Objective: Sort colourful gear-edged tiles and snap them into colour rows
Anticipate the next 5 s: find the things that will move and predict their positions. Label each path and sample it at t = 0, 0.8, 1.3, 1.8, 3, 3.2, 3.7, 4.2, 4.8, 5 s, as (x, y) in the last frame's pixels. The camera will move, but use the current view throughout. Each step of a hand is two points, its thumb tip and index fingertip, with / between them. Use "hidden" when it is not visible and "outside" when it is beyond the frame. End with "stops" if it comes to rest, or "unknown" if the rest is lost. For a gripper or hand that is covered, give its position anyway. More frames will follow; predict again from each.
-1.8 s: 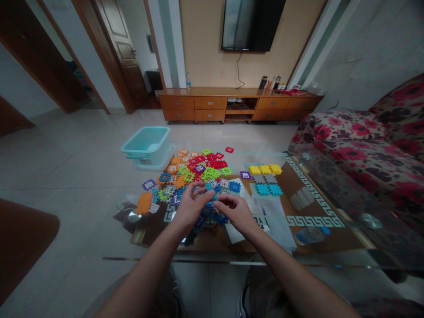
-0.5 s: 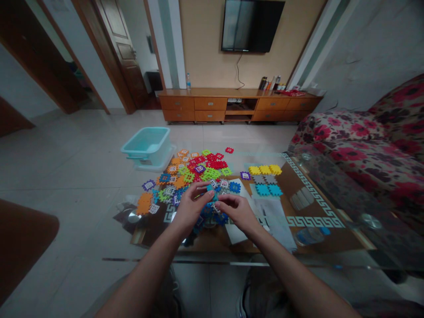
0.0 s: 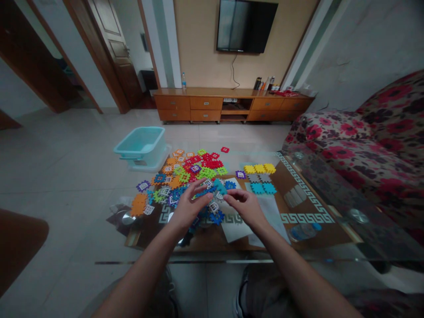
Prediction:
stack of turquoise gear-edged tiles: (219, 188) (282, 187) stops
left hand: (211, 195)/(207, 181) (210, 192)/(210, 186) (209, 192)/(210, 187) (209, 191)/(211, 187) (209, 192)/(211, 190) (210, 192)/(212, 190) (211, 194)/(213, 192) stops
right hand: (225, 195)/(226, 194) (281, 193)/(287, 196) stops

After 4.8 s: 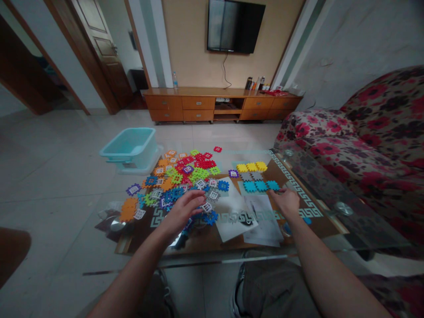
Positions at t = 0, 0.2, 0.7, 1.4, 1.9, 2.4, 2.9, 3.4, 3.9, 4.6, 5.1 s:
left hand: (204, 197)/(206, 195) (203, 196)/(206, 194) (191, 189)/(189, 186) (187, 219)/(187, 202) (185, 220)/(187, 204) (187, 217)/(187, 210) (178, 210)/(179, 191) (177, 213)/(180, 199) (178, 210)/(183, 200) (173, 204)/(185, 187) (170, 203)/(175, 188)
right hand: (270, 190)/(278, 192) (270, 190)/(278, 192) (272, 190)/(279, 193) (222, 206)/(221, 199) (211, 230)/(201, 209) (214, 226)/(204, 208) (214, 225)/(204, 203) (214, 225)/(208, 207) (212, 224)/(208, 210) (223, 212)/(223, 203) (220, 212)/(222, 202)

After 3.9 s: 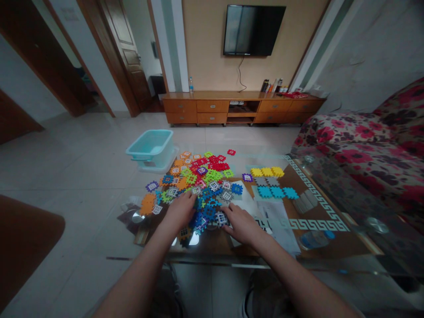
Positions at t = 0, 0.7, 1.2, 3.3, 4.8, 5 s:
stack of orange gear-edged tiles: (148, 204) (148, 204) (148, 204) (150, 199) (161, 194) (190, 198)
left hand: (192, 209)/(197, 199) (188, 203)/(199, 187) (185, 201)/(190, 188) (151, 204)/(147, 201) (159, 198)/(161, 193) (191, 197)/(189, 197)
right hand: (225, 226)/(221, 211) (237, 215)/(237, 206) (234, 215)/(235, 205) (229, 214)/(233, 206) (230, 212)/(234, 203) (233, 204)/(234, 195)

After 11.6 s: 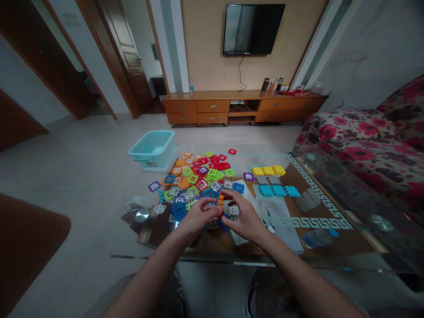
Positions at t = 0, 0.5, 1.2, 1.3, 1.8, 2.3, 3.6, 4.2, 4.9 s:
stack of orange gear-edged tiles: (221, 204) (221, 205) (220, 209) (220, 210) (219, 211) (219, 212) (219, 212) (211, 198) (213, 195)
left hand: (225, 208)/(217, 202) (225, 209)/(218, 203) (224, 207)/(223, 211) (224, 207)/(223, 212) (224, 208)/(222, 214) (225, 210)/(222, 214) (224, 211)/(222, 217) (216, 197)/(216, 200) (220, 200)/(218, 199)
right hand: (224, 215)/(220, 193) (225, 215)/(221, 196) (223, 218)/(218, 199) (223, 219)/(217, 199) (224, 220)/(217, 200) (222, 221)/(216, 200) (224, 222)/(216, 201) (216, 213)/(218, 200) (214, 209)/(213, 206)

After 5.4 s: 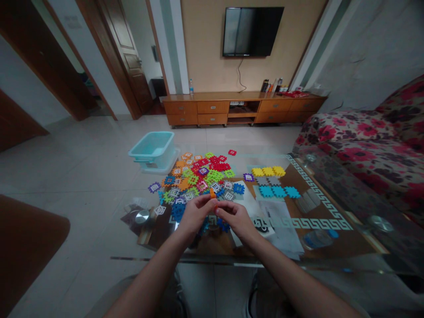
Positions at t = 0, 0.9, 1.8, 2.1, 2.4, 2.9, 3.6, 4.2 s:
stack of orange gear-edged tiles: (213, 196) (258, 193) (271, 203) stops
left hand: (219, 200)/(218, 199) (217, 200)/(217, 195) (212, 197)/(216, 195) stops
right hand: (214, 209)/(214, 206) (258, 200)/(261, 201) (269, 209)/(277, 212) stops

